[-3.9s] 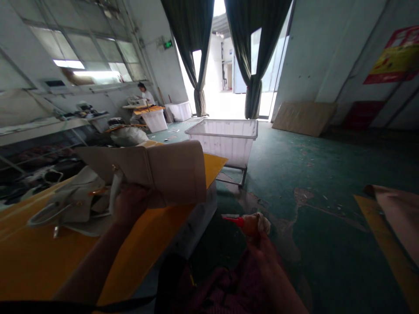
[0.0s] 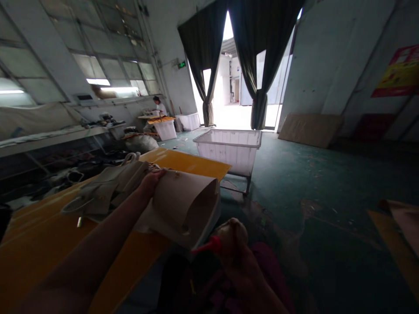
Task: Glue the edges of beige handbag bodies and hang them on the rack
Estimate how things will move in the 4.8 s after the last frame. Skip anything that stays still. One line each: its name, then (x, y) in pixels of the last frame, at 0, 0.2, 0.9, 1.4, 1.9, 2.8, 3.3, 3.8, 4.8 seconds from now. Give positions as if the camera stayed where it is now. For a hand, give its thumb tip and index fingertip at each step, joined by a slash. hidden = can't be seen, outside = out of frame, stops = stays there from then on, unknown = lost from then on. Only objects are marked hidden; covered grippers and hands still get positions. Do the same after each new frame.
glue bottle with red nozzle and rag: (227, 240) (247, 227) (238, 196) (237, 198) (237, 210) (236, 232) (249, 224) (244, 217) (238, 205)
beige handbag body with open flap: (181, 206) (184, 205) (184, 211) (188, 214) (190, 213) (192, 209) (186, 182) (190, 202) (190, 203)
left hand: (166, 171)/(170, 171) (169, 177)/(174, 176) (170, 188)/(175, 189) (175, 192)/(180, 194) (174, 193)/(182, 193) (174, 192)/(181, 191) (176, 155)/(175, 156) (176, 195)/(175, 196) (176, 197)/(176, 199)
right hand: (236, 231)/(233, 225) (253, 224)/(250, 219) (239, 192)/(245, 190) (238, 195)/(244, 192) (238, 207)/(245, 201) (239, 227)/(241, 222) (252, 221)/(253, 217) unknown

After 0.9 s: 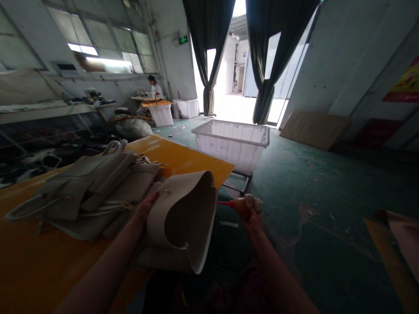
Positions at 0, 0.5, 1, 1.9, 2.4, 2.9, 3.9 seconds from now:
glue bottle with red nozzle and rag: (244, 206) (242, 210) (242, 224) (241, 257) (258, 248) (252, 237) (244, 220)
beige handbag body with open flap: (177, 222) (181, 223) (184, 222) (186, 218) (181, 189) (185, 212) (185, 214)
left hand: (160, 192)/(167, 192) (166, 196)/(173, 197) (166, 196)/(175, 196) (165, 195)/(174, 194) (169, 152)/(168, 154) (167, 204)/(166, 203) (167, 206)/(167, 206)
right hand: (246, 203)/(251, 199) (244, 207)/(250, 202) (244, 222)/(251, 213) (246, 253)/(247, 242) (264, 248)/(262, 238) unknown

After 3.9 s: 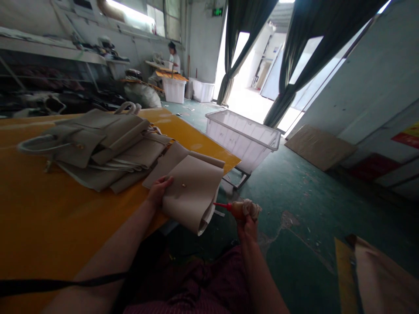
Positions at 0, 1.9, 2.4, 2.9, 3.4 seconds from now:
glue bottle with red nozzle and rag: (241, 209) hidden (238, 241) (244, 229) (252, 223)

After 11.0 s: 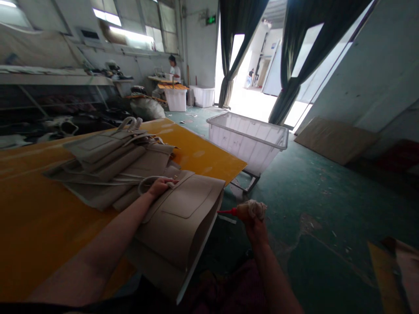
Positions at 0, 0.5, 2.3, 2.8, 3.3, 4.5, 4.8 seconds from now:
glue bottle with red nozzle and rag: (247, 211) hidden (267, 267) (261, 247) (255, 229) (243, 210) (244, 217)
beige handbag body with loop handle: (180, 219) (180, 223) hidden (192, 183) (184, 201) stops

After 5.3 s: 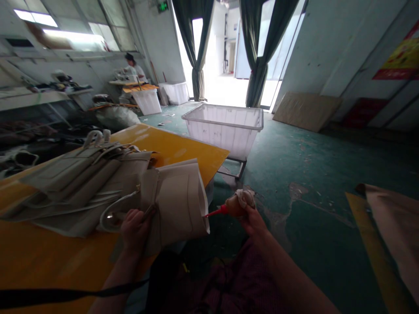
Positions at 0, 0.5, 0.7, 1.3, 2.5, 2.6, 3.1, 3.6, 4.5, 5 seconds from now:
glue bottle with red nozzle and rag: (237, 204) (237, 206) (237, 206) (237, 207) (227, 200) (219, 195) (205, 190) (214, 190) (207, 220) (230, 229)
beige handbag body with loop handle: (172, 206) (172, 205) (172, 206) (173, 204) (166, 207) (163, 211) (163, 220) (171, 231) (166, 200) (170, 202)
left hand: (153, 211)/(141, 228) (154, 211)/(142, 228) (154, 210)/(142, 227) (156, 210)/(142, 227) (147, 216)/(143, 229) (147, 223)/(146, 234) (118, 174)/(113, 178) (177, 164)/(170, 165) (141, 182)/(145, 192) (148, 198)/(152, 192)
right hand: (239, 200)/(241, 195) (239, 203)/(243, 196) (240, 205)/(245, 199) (240, 206)/(246, 198) (233, 195)/(228, 191) (223, 187)/(218, 184) (210, 186)/(204, 180) (219, 182)/(216, 178) (218, 214)/(208, 204) (242, 223)/(231, 211)

